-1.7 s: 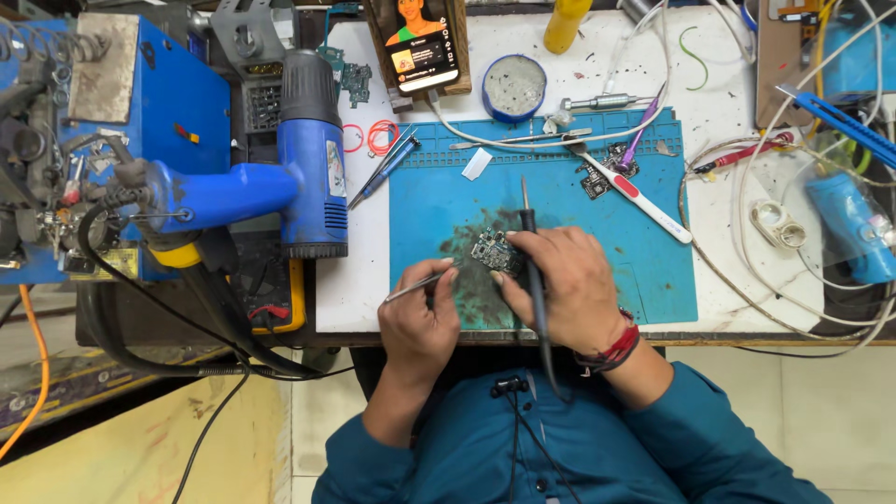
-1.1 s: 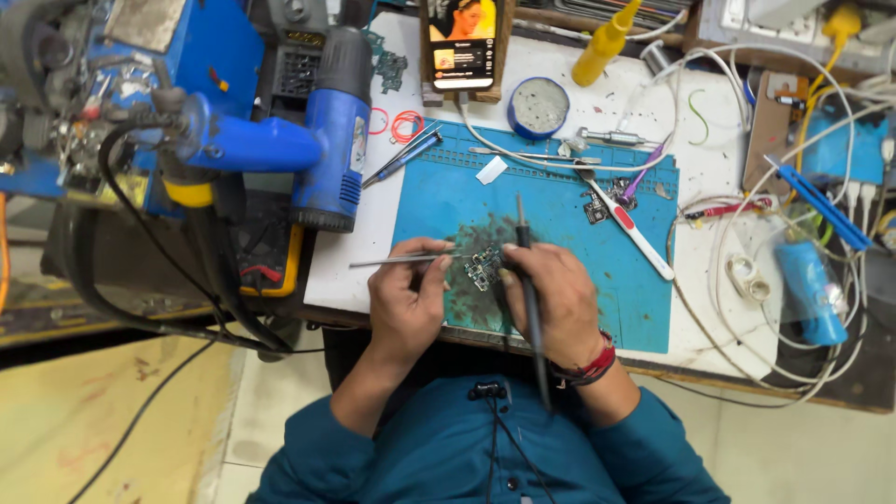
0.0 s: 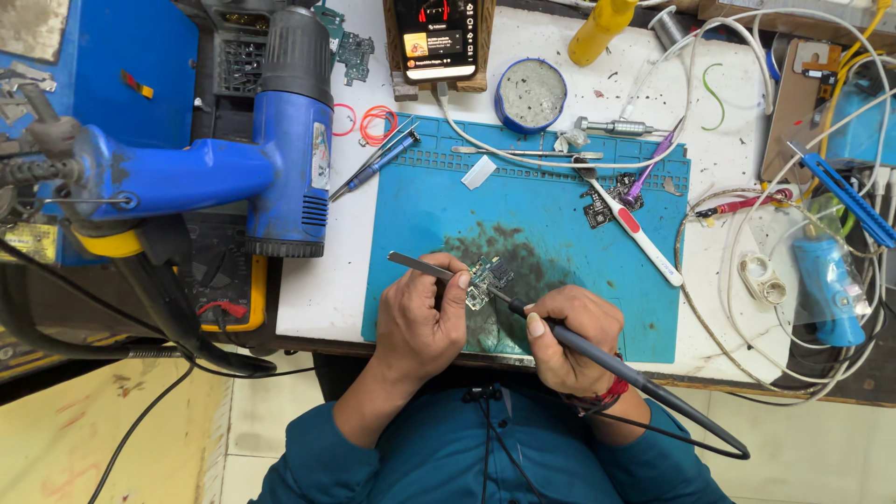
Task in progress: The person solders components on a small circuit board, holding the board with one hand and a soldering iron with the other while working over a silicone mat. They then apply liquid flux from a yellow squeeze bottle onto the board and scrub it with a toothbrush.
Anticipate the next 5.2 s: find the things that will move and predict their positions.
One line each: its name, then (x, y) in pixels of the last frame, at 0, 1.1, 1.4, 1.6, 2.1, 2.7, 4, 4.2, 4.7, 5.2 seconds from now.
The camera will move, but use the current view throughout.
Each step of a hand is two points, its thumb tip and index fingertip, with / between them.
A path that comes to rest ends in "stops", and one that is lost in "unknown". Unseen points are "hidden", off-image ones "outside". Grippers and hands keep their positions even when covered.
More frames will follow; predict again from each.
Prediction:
small green circuit board: (486, 281) (472, 293) (462, 303) (461, 309) (455, 317) (454, 327) (452, 347) stops
dark grey soldering iron: (582, 347) (565, 360) (555, 371) (554, 378) (548, 388) (541, 400) (535, 424) stops
metal tweezers: (427, 267) (408, 278) (398, 289) (396, 295) (390, 304) (389, 314) (384, 335) stops
left hand: (464, 272)/(460, 271) (448, 281)/(442, 279) (438, 290)/(434, 289) (436, 296)/(432, 295) (432, 307)/(425, 305) (431, 315)/(427, 314) (428, 336)/(422, 334) stops
right hand: (530, 314)/(538, 316) (516, 322)/(519, 322) (506, 332)/(512, 334) (503, 340)/(509, 340) (499, 348)/(503, 350) (497, 360)/(501, 360) (489, 384)/(496, 385) stops

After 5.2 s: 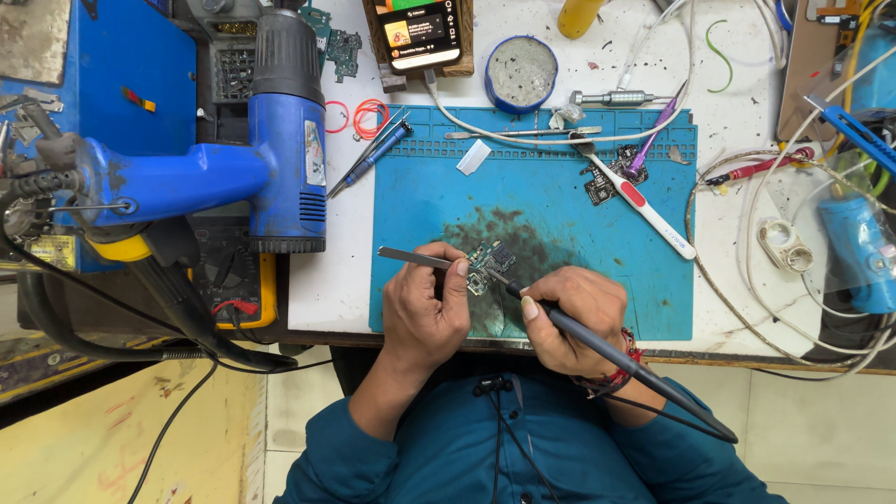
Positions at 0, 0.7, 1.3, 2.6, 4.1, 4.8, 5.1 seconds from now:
small green circuit board: (487, 266) (486, 278) (480, 280) (488, 302) (491, 309) (498, 314) (503, 311)
dark grey soldering iron: (575, 329) (570, 339) (536, 312) (569, 371) (570, 381) (580, 384) (587, 375)
metal tweezers: (421, 259) (421, 270) (411, 275) (420, 298) (424, 306) (431, 311) (436, 307)
left hand: (462, 257)/(458, 255) (460, 270)/(456, 270) (449, 272)/(446, 269) (462, 293)/(456, 290) (465, 303)/(459, 299) (471, 308)/(465, 304) (476, 303)/(472, 298)
right hand: (527, 297)/(534, 297) (521, 296)/(521, 279) (497, 294)/(524, 260) (519, 335)/(526, 333) (522, 344)/(529, 344) (531, 348)/(538, 349) (541, 336)/(543, 329)

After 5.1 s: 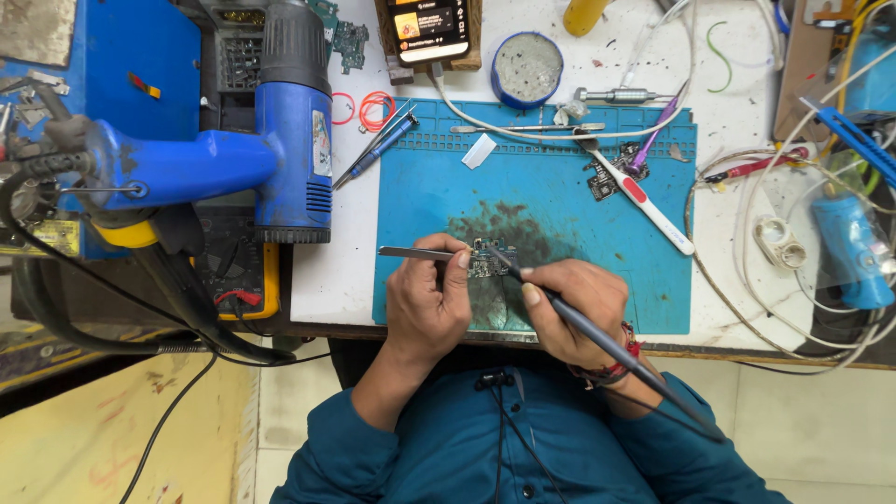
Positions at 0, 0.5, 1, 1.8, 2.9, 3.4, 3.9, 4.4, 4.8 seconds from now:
small green circuit board: (491, 260) (495, 250) (499, 249) (512, 234) (500, 230) (498, 242) (500, 251) stops
dark grey soldering iron: (574, 318) (542, 286) (547, 271) (567, 264) (651, 243) (601, 284) (599, 291) (599, 292) (541, 289)
metal tweezers: (423, 253) (411, 242) (422, 245) (435, 255) (419, 232) (437, 242) (444, 250) stops
left hand: (463, 249)/(459, 245) (455, 239)/(451, 229) (453, 245)/(456, 238) (472, 256)/(469, 245) (464, 229)/(462, 223) (473, 241)/(470, 235) (480, 249)/(474, 245) (479, 249)/(473, 245) (481, 256)/(475, 254)
right hand: (529, 281)/(531, 272) (524, 265)/(514, 234) (530, 262)/(520, 226) (540, 253)/(555, 214) (588, 218)/(589, 220) (549, 254)/(554, 256) (545, 262)/(550, 267) (542, 262)/(548, 265) (518, 277)/(507, 237)

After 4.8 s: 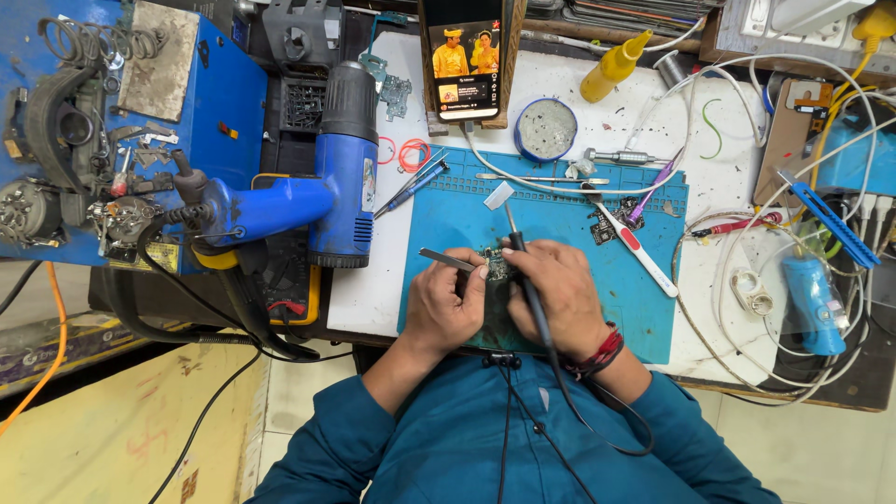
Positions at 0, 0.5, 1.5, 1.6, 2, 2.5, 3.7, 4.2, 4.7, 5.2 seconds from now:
small green circuit board: (496, 265) (496, 271) (498, 278) (498, 279) stops
dark grey soldering iron: (535, 301) (543, 320) (589, 321) stops
right hand: (516, 287)/(509, 252) (505, 291)/(514, 266) (535, 291)/(538, 291) stops

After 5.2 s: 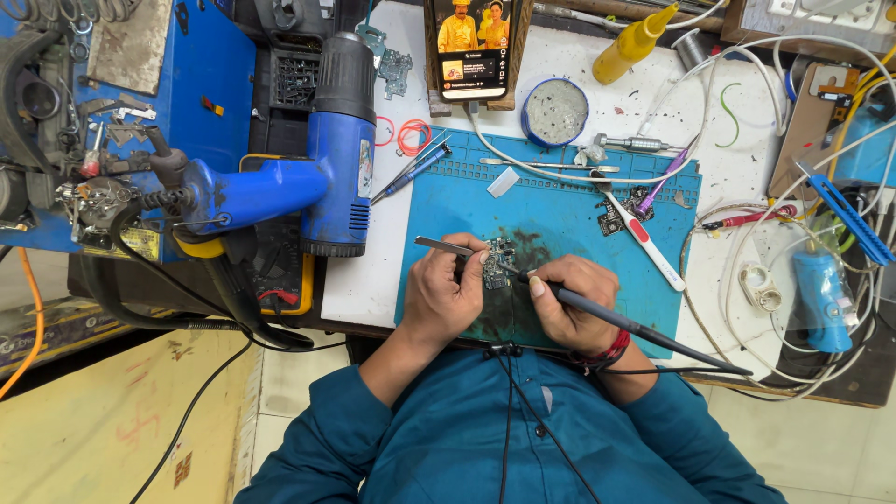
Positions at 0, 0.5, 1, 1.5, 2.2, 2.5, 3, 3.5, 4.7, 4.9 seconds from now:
small green circuit board: (497, 263) (496, 258) (498, 249) (502, 245) (503, 241) (503, 240) (504, 242) stops
dark grey soldering iron: (589, 307) (548, 293) (541, 284) (546, 278) (597, 283) (595, 285) stops
metal tweezers: (449, 248) (430, 243) (422, 240) (429, 237) (436, 233) (440, 234) (448, 234) stops
left hand: (483, 250)/(478, 246) (475, 246)/(469, 241) (468, 239)/(465, 235) (477, 240)/(472, 231) (480, 237)/(478, 226) (482, 237)/(479, 229) (485, 237)/(482, 231) stops
right hand: (535, 275)/(538, 277) (522, 271)/(522, 243) (495, 277)/(518, 227) (510, 264)/(530, 226) (542, 255)/(544, 245) (541, 257)/(542, 253) stops

